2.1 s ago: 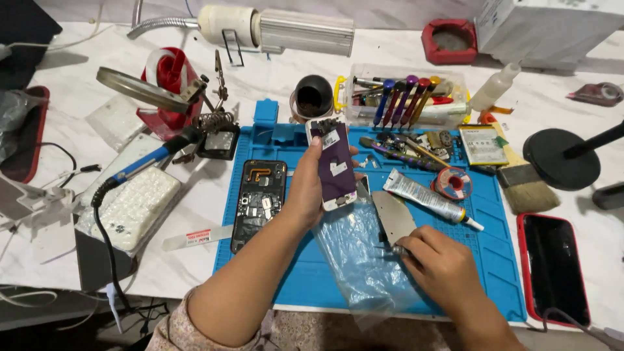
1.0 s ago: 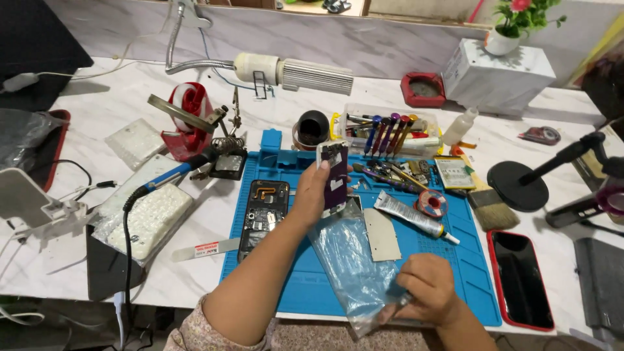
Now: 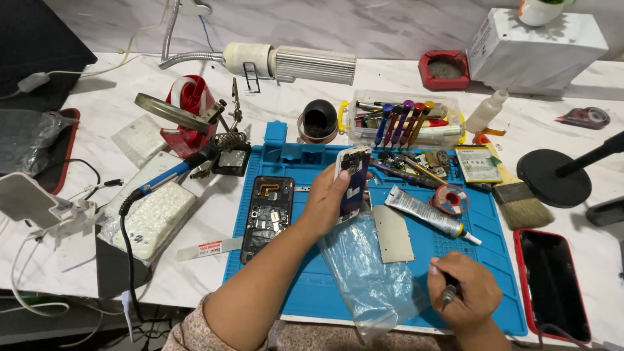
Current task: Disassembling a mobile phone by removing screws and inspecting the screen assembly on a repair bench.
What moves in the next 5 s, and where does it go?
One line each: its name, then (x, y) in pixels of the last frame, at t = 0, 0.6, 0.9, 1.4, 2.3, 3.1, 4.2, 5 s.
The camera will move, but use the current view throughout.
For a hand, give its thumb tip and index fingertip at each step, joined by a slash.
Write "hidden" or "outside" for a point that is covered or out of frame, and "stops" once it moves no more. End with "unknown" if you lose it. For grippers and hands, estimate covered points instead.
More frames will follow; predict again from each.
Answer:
white phone screen assembly with purple backing: (353, 183) (349, 183) (351, 188) (350, 184) (349, 181) (360, 193) (367, 185) (370, 189)
open silver phone body: (339, 172) (335, 171) hidden hidden hidden hidden (362, 181) (366, 185)
gray precision screwdriver: (449, 293) (446, 296) (458, 287) (408, 183) (413, 173) (403, 171) (402, 170) (418, 190)
left hand: (346, 171)/(365, 169) (343, 173)/(361, 167) (339, 169)/(367, 165) (332, 158)/(369, 158) (325, 157)/(370, 155) (344, 162)/(383, 177) (361, 178)/(374, 166) (368, 180)/(379, 174)
right hand: (437, 264)/(438, 261) (430, 271)/(431, 266) (430, 243)/(434, 235) (407, 194)/(405, 172) (410, 182)/(410, 166) (408, 184)/(401, 173) (412, 185)/(402, 174) (417, 186)/(422, 182)

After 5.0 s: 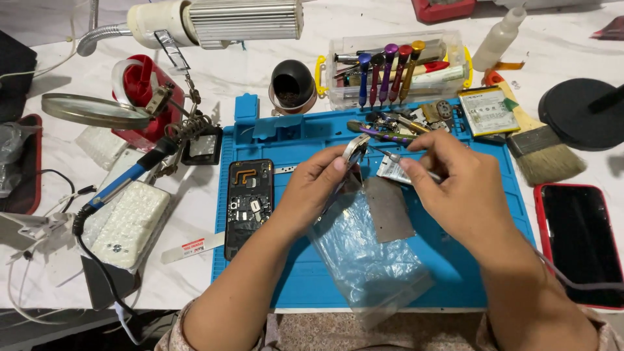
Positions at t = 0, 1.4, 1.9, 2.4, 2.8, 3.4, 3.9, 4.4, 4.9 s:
white phone screen assembly with purple backing: (349, 172) (344, 170) (344, 171) (340, 169) (340, 168) (355, 186) (355, 188) (298, 154) (321, 165)
open silver phone body: (343, 168) (338, 166) (338, 166) (333, 166) (333, 164) (344, 184) (343, 185) (347, 187) (351, 189)
gray precision screwdriver: (408, 166) (408, 164) (401, 158) (397, 157) (393, 153) (413, 151) (411, 150) (382, 184) (383, 166)
left hand: (343, 162)/(360, 151) (338, 151)/(359, 149) (338, 152)/(359, 145) (333, 150)/(357, 152) (331, 144)/(355, 145) (347, 155)/(376, 170) (349, 159)/(377, 160) (262, 130)/(317, 115) (290, 133)/(345, 129)
right hand: (406, 162)/(411, 155) (395, 167)/(410, 138) (405, 154)/(410, 133) (400, 156)/(394, 152) (399, 154)/(393, 150) (389, 156)/(396, 145) (394, 155)/(394, 152) (368, 184)/(362, 183) (385, 169)/(376, 151)

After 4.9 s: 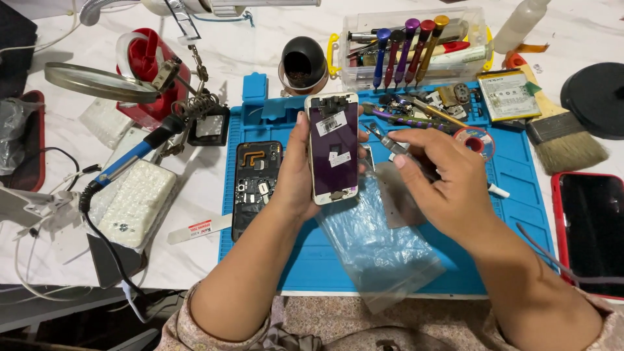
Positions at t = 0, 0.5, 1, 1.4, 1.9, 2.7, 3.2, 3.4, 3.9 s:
white phone screen assembly with purple backing: (333, 148) (378, 182) (372, 179) (355, 164) (371, 176) (389, 195) (443, 189) (499, 189) (461, 178)
gray precision screwdriver: (400, 150) (432, 158) (470, 116) (445, 135) (433, 155) (473, 120) (535, 97) (550, 90) (530, 84)
left hand: (303, 113)/(359, 111) (377, 159)/(401, 156) (362, 142)/(403, 164) (332, 128)/(383, 143) (357, 150)/(390, 159) (370, 149)/(398, 177) (350, 138)/(398, 159) (349, 136)/(403, 156) (349, 135)/(404, 152)
right hand: (401, 153)/(393, 133) (398, 157)/(409, 135) (435, 133)/(428, 127) (418, 152)/(417, 144) (398, 162)/(406, 144) (433, 136)/(429, 136) (488, 122)/(481, 124) (514, 124)/(501, 120) (483, 117)/(484, 116)

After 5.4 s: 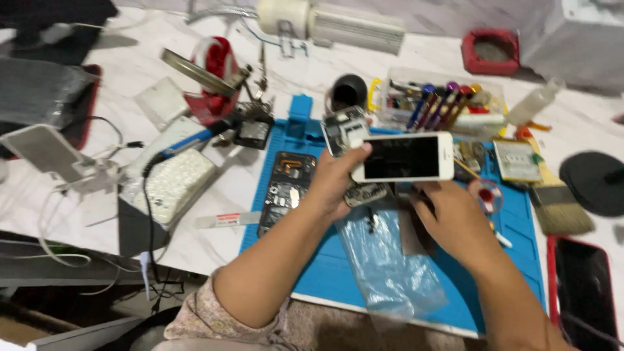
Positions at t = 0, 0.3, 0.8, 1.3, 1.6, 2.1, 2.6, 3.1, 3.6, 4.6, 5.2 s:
white phone screen assembly with purple backing: (402, 158) (401, 165) (402, 174) (401, 192) (401, 193) (475, 165) (463, 168) (462, 177) (460, 178) (469, 166) (460, 174)
open silver phone body: (351, 151) (355, 155) (357, 158) (371, 167) (371, 169) (381, 182) (385, 181) (388, 180) (390, 181) (386, 173) (387, 173)
gray precision screwdriver: hidden (409, 199) (430, 206) hidden hidden hidden hidden hidden hidden hidden hidden
left hand: (367, 149)/(362, 136) (370, 150)/(367, 141) (378, 145)/(374, 142) (393, 161)/(390, 155) (393, 167)/(391, 156) (361, 145)/(408, 153) (364, 145)/(411, 153) (372, 147)/(421, 153) (369, 148)/(419, 153) (362, 143)/(408, 143) (364, 144)/(406, 146)
right hand: (413, 199)/(415, 189) (415, 211)/(413, 195) (455, 178)/(459, 157) (403, 214)/(413, 167) (402, 216)/(415, 168) (498, 179)/(444, 165) (512, 171)/(431, 164) (521, 174)/(431, 181) (517, 179)/(427, 187) (485, 176)/(443, 156) (468, 184)/(441, 161)

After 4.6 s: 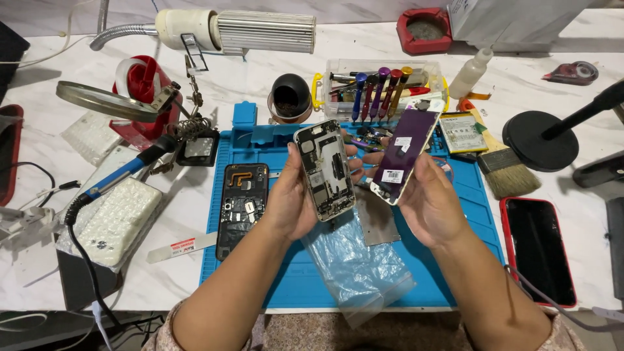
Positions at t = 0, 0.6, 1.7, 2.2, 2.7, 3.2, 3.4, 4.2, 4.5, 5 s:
white phone screen assembly with purple backing: (407, 149) (399, 159) (387, 167) (394, 159) (388, 168) (386, 174) (383, 176) (351, 177) stops
open silver phone body: (326, 171) (327, 171) (332, 176) (330, 175) (331, 176) (333, 178) (334, 180) (337, 177) stops
left hand: (293, 145)/(343, 135) (296, 146)/(342, 139) (307, 170)/(340, 135) (305, 175)/(331, 134) (305, 180)/(330, 136) (307, 192)/(330, 137) (308, 198)/(331, 139) (343, 210)/(343, 145) (348, 208)/(346, 150) (348, 213)/(350, 154)
right hand: (422, 157)/(383, 143) (406, 168)/(381, 148) (378, 189)/(377, 154) (407, 158)/(378, 152) (382, 188)/(381, 154) (369, 209)/(382, 161) (364, 214)/(380, 165) (347, 215)/(364, 164) stops

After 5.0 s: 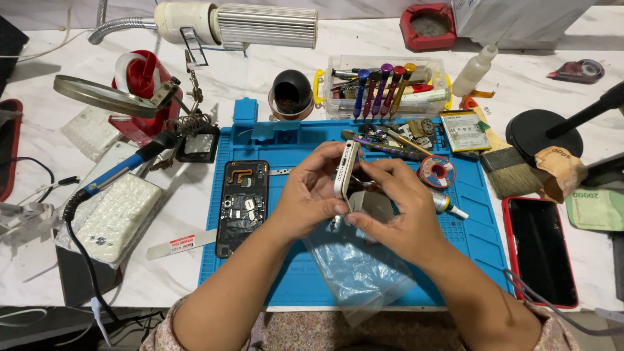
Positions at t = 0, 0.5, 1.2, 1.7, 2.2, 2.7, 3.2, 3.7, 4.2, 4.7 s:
white phone screen assembly with purple backing: (351, 176) (352, 179) (356, 185) (398, 180) (399, 178) (374, 174) (382, 168) (388, 168) (416, 151) (513, 135)
open silver phone body: (343, 175) (345, 178) (350, 185) (377, 176) (377, 176) (339, 170) (334, 182) (335, 181) (311, 168) (301, 162)
left hand: (351, 209)/(353, 150) (351, 214)/(356, 150) (355, 197)/(352, 146) (378, 211)/(359, 132) (380, 209)/(358, 130) (368, 196)/(355, 149) (336, 151)/(353, 152) (339, 179)/(345, 155) (320, 157)/(326, 136) (266, 138)/(310, 123)
right hand: (349, 212)/(364, 162) (349, 214)/(366, 163) (352, 208)/(357, 168) (396, 181)/(367, 171) (396, 177)/(366, 172) (375, 183)/(361, 163) (393, 174)/(369, 154) (402, 173)/(373, 159) (432, 158)/(403, 141) (529, 153)/(494, 116)

